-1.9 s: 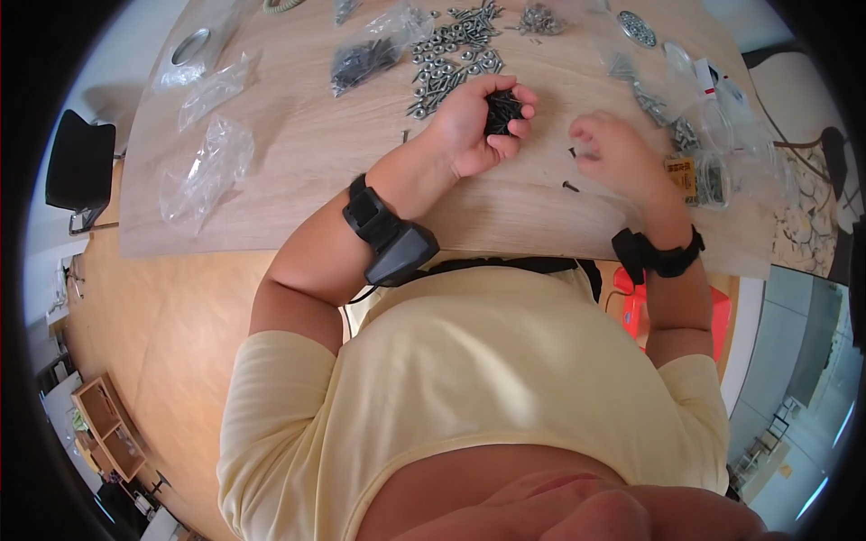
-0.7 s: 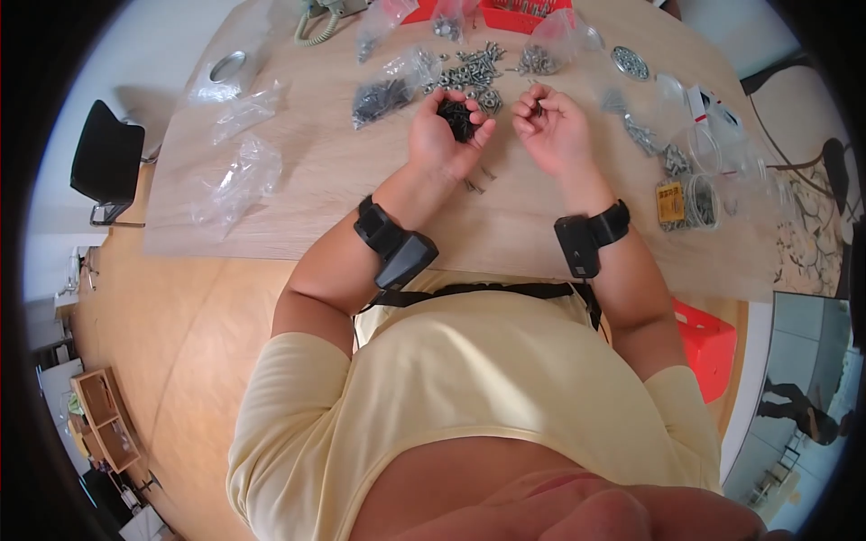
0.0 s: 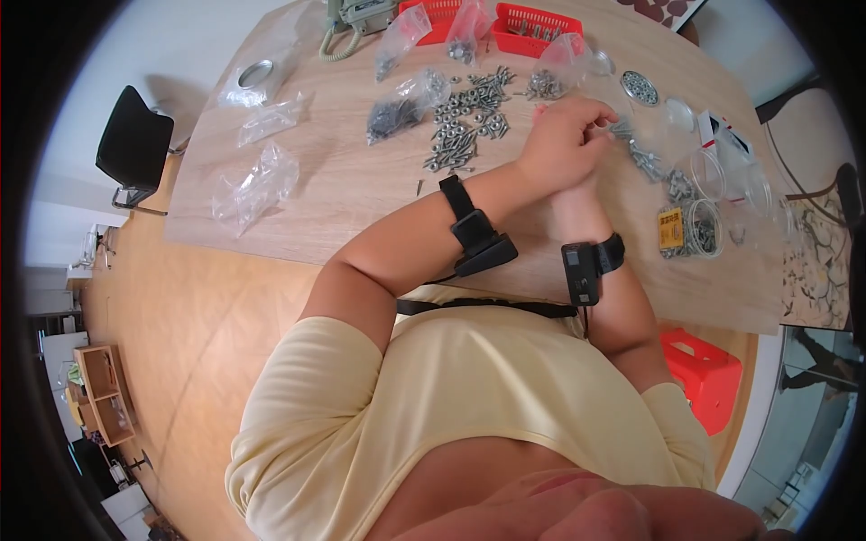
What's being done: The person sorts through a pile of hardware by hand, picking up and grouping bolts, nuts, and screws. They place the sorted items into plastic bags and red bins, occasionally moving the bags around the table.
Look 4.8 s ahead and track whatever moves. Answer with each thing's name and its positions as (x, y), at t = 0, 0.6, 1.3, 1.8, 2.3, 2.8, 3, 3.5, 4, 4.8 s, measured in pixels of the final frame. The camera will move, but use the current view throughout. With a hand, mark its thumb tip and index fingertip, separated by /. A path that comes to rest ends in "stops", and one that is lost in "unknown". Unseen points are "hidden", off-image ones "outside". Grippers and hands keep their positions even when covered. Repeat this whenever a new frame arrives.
handful of black screws: (502, 118) (541, 98) (440, 74) hidden hidden hidden hidden hidden hidden hidden
plastic bag of black screws: (403, 110) (408, 115) (414, 120) (418, 119) (422, 116) (430, 42) (483, 29) (529, 47) stops
left hand: (605, 135)/(609, 126) (428, 83)/(431, 77) (424, 91)/(423, 73) (422, 89)/(419, 77) (419, 86)/(418, 73) (407, 5)/outside outside (533, 21)/(532, 16) (379, 27)/(375, 32) (230, 136)/(227, 136)
right hand: (580, 123)/(558, 108) (556, 75)/(544, 74) (464, 39)/(448, 46) (462, 33)/(435, 32) (466, 28)/(440, 22) (602, 96)/(591, 92) (590, 103)/(587, 99) (572, 102)/(577, 99) (566, 106)/(568, 101) (562, 110)/(564, 103)

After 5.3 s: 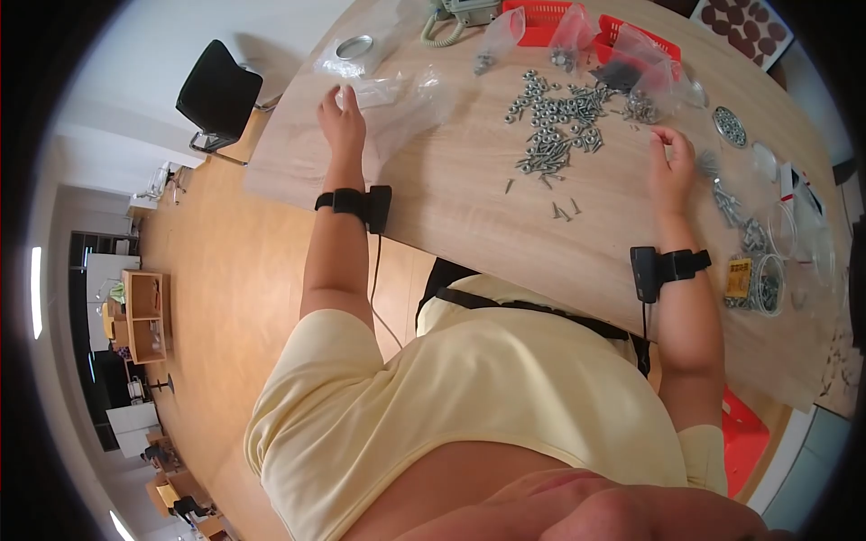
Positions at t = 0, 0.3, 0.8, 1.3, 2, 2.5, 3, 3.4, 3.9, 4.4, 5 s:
large empty clear plastic bag: (410, 112) (421, 105) (454, 100) (447, 89) stops
small clear zip bag: (375, 92) (375, 92) (375, 92) (375, 92) (369, 109) (394, 133) (525, 150) (559, 133) (538, 129) (427, 128) (545, 152)
left hand: (355, 94)/(345, 89) (362, 119)/(380, 103) (464, 108)/(452, 92) (532, 172)/(532, 162) (367, 139)/(361, 123) (382, 154)/(378, 148) (517, 156)/(514, 167) (531, 123)/(540, 131) (520, 147)/(517, 137) (414, 149)/(423, 117) (540, 151)/(540, 135)
right hand: (654, 137)/(655, 131) (654, 137)/(655, 131) (629, 144)/(628, 136) (598, 164)/(596, 157) (570, 226)/(583, 193) (525, 228)/(511, 199) (584, 185)/(592, 148) (586, 159)/(597, 126) (560, 139)/(566, 138) (500, 162)/(517, 176) (590, 206)/(591, 200)

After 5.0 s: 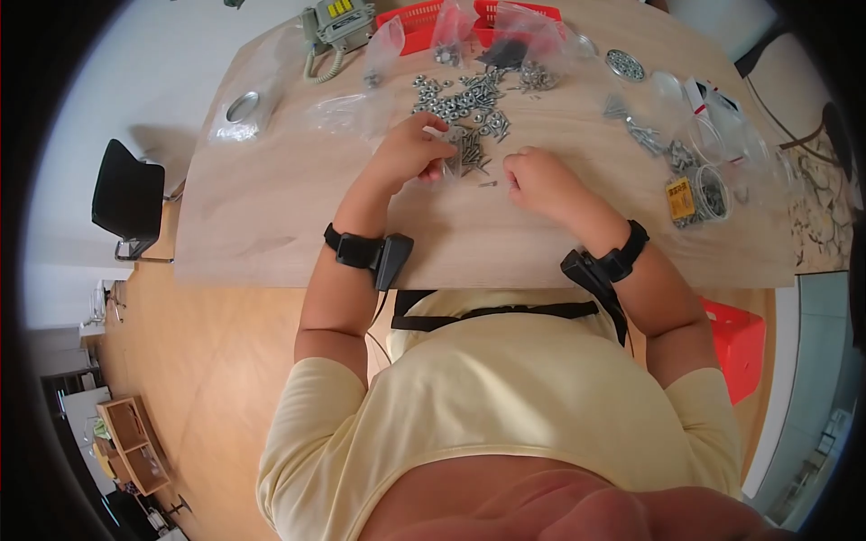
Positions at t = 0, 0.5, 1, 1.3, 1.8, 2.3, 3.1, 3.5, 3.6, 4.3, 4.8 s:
small clear zip bag: (456, 150) (436, 139) (416, 142) (428, 141) (432, 148) (388, 123) (409, 133) (415, 138) (422, 136) (435, 147) (395, 129)
handful of silver screws: (472, 149) (472, 149) (472, 149) (472, 149) (472, 149) (476, 163) (480, 181) (478, 181) (475, 181) (499, 191) (499, 191)
left hand: (451, 151)/(446, 135) (429, 133)/(430, 121) (413, 129)/(417, 115) (422, 130)/(428, 119) (428, 135)/(437, 123) (370, 112)/(376, 99) (398, 118)/(404, 105) (405, 120)/(413, 107) (412, 124)/(420, 110) (426, 133)/(436, 120) (384, 116)/(391, 102)
right hand: (515, 186)/(515, 180) (459, 130)/(463, 123) (480, 168)/(468, 142) (486, 164)/(470, 155) (448, 139)/(445, 131) (448, 161)/(439, 158) (485, 200)/(458, 158) (482, 183)/(465, 170) (483, 180)/(467, 171) (458, 135)/(449, 129) (456, 138)/(456, 117)

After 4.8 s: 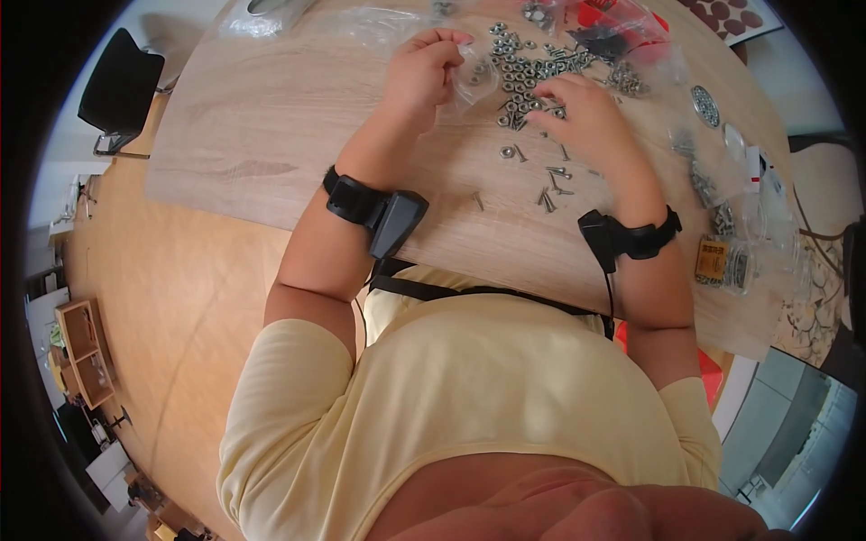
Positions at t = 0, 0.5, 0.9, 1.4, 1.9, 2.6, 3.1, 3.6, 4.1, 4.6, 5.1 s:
small clear zip bag: (471, 77) (438, 72) (397, 28) (390, 79) stops
handful of silver screws: (552, 183) (552, 183) (552, 183) (552, 183) (547, 182) (560, 164) (570, 154) (518, 83) (516, 113) (523, 122) (532, 134)
left hand: (461, 55)/(474, 42) (425, 40)/(435, 31) (406, 42)/(403, 34) (508, 256)/(504, 228) (555, 205)/(559, 166) (571, 195)/(580, 168) (578, 174)/(576, 159) (534, 67)/(547, 75) (540, 144)/(529, 131) (547, 178)/(535, 166) (566, 149)/(553, 159)
right hand: (535, 114)/(541, 89) (543, 124)/(544, 107) (567, 129)/(563, 114) (638, 136)/(631, 132) (604, 209)/(611, 169) (586, 187)/(583, 169) (591, 181)/(588, 167) (649, 145)/(643, 140) (577, 183)/(582, 170) (581, 210)/(590, 186) (599, 211)/(607, 197)

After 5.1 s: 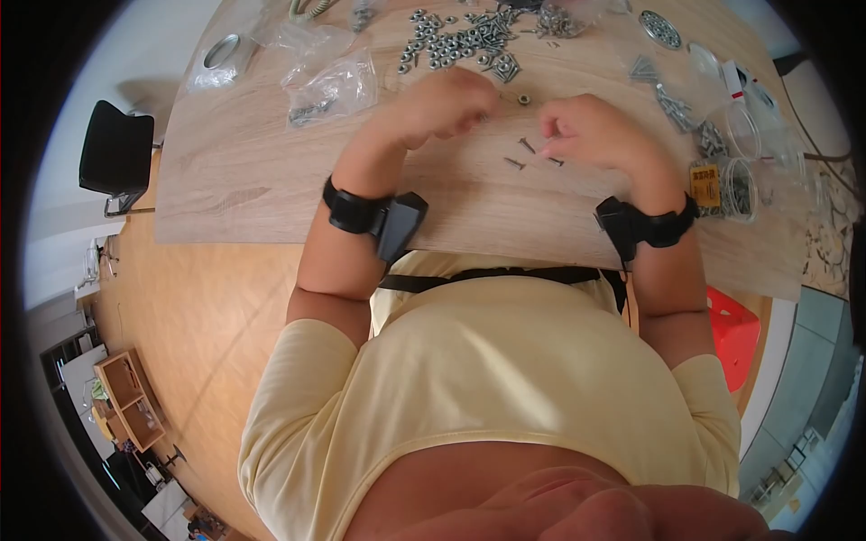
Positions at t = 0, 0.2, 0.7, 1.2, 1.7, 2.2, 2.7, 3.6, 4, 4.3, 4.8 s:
handful of silver screws: (458, 100) (460, 103) (441, 88) (422, 74) (404, 62) hidden hidden hidden hidden hidden hidden
small bunch of silver screws: hidden hidden (646, 140) (597, 112) (548, 90) (526, 75) (509, 64) hidden hidden hidden hidden
left hand: (485, 102)/(476, 115) (493, 83)/(484, 104) (517, 168)/(521, 148) (528, 140)/(529, 144) (413, 31)/(423, 39) (450, 95)/(424, 96) (461, 105)/(448, 104) (432, 80)/(423, 75) (452, 94)/(442, 93) (458, 97)/(442, 91) (442, 63)/(437, 76)
right hand: (549, 156)/(556, 140) (560, 166)/(562, 145) (629, 131)/(624, 124) (587, 227)/(585, 215) (541, 82)/(533, 81) (464, 104)/(459, 91) (522, 64)/(512, 61) (497, 80)/(521, 69) (509, 88)/(518, 81) (508, 79)/(518, 77) (530, 70)/(527, 62)

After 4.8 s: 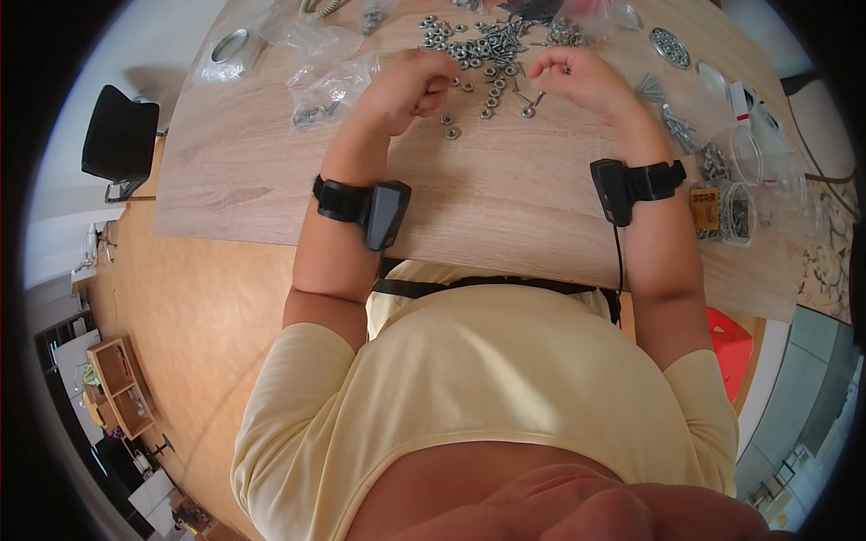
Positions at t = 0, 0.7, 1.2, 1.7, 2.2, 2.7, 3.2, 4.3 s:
small clear zip bag: (333, 95) (333, 95) (333, 95) (333, 95) (333, 95) (333, 95) (333, 95) (361, 92)
handful of silver screws: hidden hidden hidden hidden (427, 66) (422, 68) (442, 62) (508, 68)
small bunch of silver screws: hidden (563, 66) hidden hidden hidden hidden (493, 81) hidden
left hand: (452, 75)/(447, 87) (489, 84)/(493, 74) (497, 89)/(491, 83) (498, 92)/(483, 87) (415, 36)/(437, 40) (410, 46)/(421, 46) (418, 32)/(435, 34) (370, 73)/(349, 57)
right hand: (540, 86)/(537, 77) (543, 51)/(534, 50) (523, 73)/(534, 73) (524, 62)/(534, 71) (521, 85)/(527, 82) (529, 104)/(533, 96) (495, 46)/(479, 54) (529, 39)/(513, 37)

